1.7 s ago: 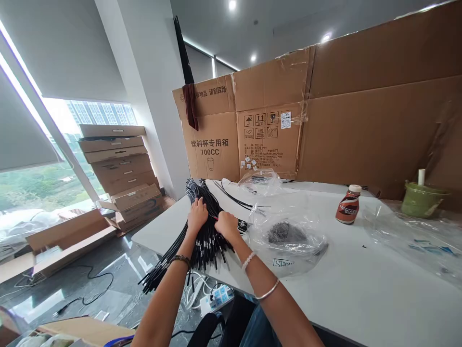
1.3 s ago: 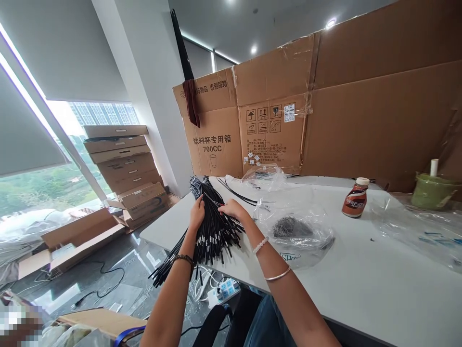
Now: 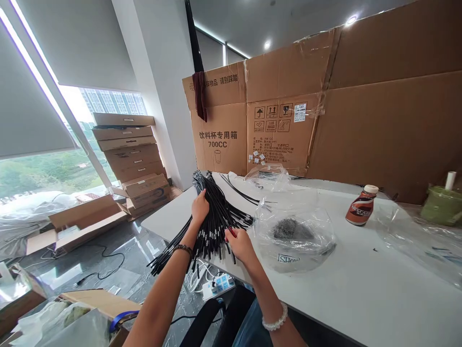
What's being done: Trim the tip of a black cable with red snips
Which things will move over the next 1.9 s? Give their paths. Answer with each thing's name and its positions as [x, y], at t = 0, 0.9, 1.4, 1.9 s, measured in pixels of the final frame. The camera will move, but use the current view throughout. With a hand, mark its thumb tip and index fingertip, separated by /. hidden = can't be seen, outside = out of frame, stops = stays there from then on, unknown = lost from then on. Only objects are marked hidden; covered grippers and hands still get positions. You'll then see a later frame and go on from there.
black cable: [224, 229] [242, 251] [259, 254] [223, 262]
red snips: [232, 232] [265, 281] outside [417, 339]
left hand: [211, 196]/[207, 192] [208, 192]/[204, 190] [233, 204]/[238, 209] [240, 208]/[245, 215]
right hand: [222, 229]/[226, 241] [252, 271]/[260, 295] outside [368, 319]/[355, 336]

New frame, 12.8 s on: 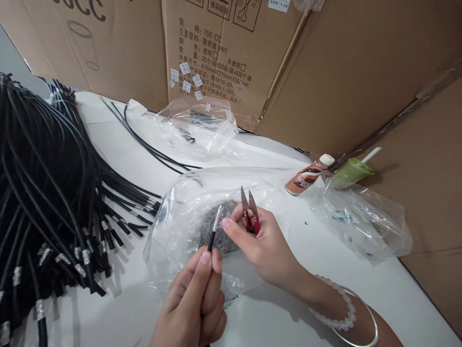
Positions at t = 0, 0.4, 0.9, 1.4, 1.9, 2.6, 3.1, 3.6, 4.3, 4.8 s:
black cable: hidden [204, 240] [205, 249] [204, 254] [207, 247] [212, 246] [207, 244] [213, 243] [226, 248] [236, 259]
red snips: [250, 214] [263, 227] [252, 252] [235, 316] [263, 223] [260, 245] [235, 283] [262, 291] [264, 198] [264, 203]
right hand: [221, 219]/[240, 233] [222, 228]/[242, 243] [213, 255]/[223, 256] [219, 270]/[220, 294] [228, 223]/[243, 234] [224, 244]/[229, 235] [226, 251]/[231, 268] [227, 277]/[230, 251] [233, 231]/[230, 220] [242, 226]/[220, 225]

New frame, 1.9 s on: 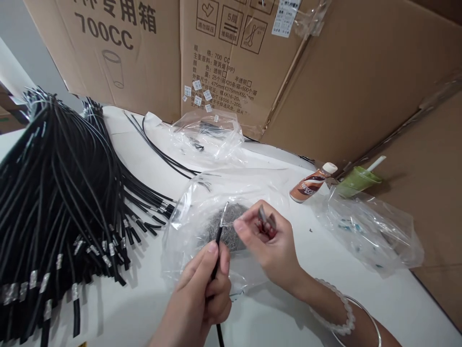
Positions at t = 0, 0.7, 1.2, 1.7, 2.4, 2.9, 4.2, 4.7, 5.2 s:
black cable: [217, 243] [221, 242] [216, 241] [222, 240] [233, 244] [243, 253] [238, 251] [234, 245] [234, 247]
red snips: [266, 223] [264, 242] [242, 274] [265, 279] [268, 200] [268, 206] [256, 213] [273, 200] [273, 233]
left hand: [222, 240]/[223, 277] [226, 244]/[228, 273] [216, 248]/[217, 266] [230, 244]/[227, 264] [238, 244]/[229, 273] [245, 258]/[229, 287] [235, 257]/[236, 286] [239, 248]/[227, 276] [237, 247]/[227, 277]
right hand: [235, 222]/[249, 233] [232, 240]/[236, 232] [234, 247]/[238, 261] [235, 268]/[238, 244] [241, 228]/[238, 220] [248, 223]/[229, 223] [235, 241]/[256, 238] [250, 205]/[241, 206] [254, 228]/[238, 216]

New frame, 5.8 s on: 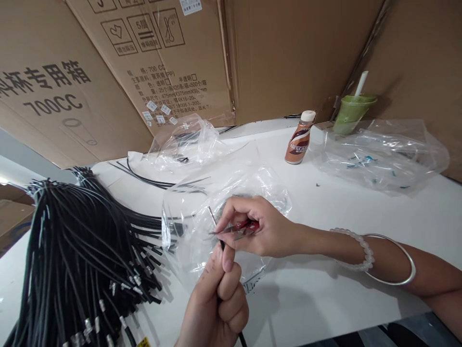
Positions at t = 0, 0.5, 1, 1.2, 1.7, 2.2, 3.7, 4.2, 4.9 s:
black cable: [222, 245] [216, 241] [211, 238] [211, 236] [224, 238] [220, 244] [231, 237] [225, 236] [225, 240]
red snips: [240, 228] [239, 200] [240, 204] [241, 205] [253, 203] [243, 243] [248, 212] [244, 221] [244, 252]
left hand: [219, 249]/[224, 275] [217, 254]/[213, 275] [216, 249]/[205, 264] [212, 250]/[207, 265] [227, 239]/[232, 253] [230, 262]/[231, 257] [220, 257]/[224, 244] [220, 251]/[226, 247] [213, 259]/[225, 239]
right hand: [222, 245]/[221, 237] [213, 231]/[223, 228] [210, 224]/[218, 223] [212, 225]/[219, 225] [227, 220]/[228, 218] [243, 231]/[226, 229] [230, 234]/[234, 222] [234, 231]/[234, 230] [249, 251]/[237, 253]

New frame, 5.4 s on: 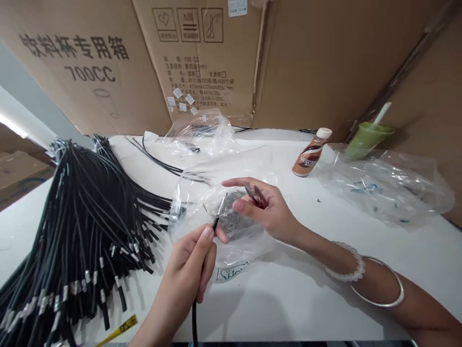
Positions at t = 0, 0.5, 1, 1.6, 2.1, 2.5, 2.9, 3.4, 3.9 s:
red snips: [255, 197] [258, 210] [251, 220] [252, 215] [244, 238] [273, 209] [246, 223] [241, 251] [242, 260]
left hand: [212, 226]/[225, 243] [217, 227]/[223, 245] [215, 227]/[225, 242] [217, 226]/[222, 243] [223, 227]/[224, 243] [218, 223]/[216, 242] [221, 232]/[222, 249] [228, 231]/[227, 245] [234, 235]/[228, 256]
right hand: [230, 206]/[222, 188] [229, 227]/[226, 181] [237, 213]/[227, 200] [224, 223]/[222, 215] [235, 226]/[223, 228] [239, 212]/[235, 205] [222, 230]/[234, 203] [231, 230]/[223, 206] [230, 229]/[225, 207]

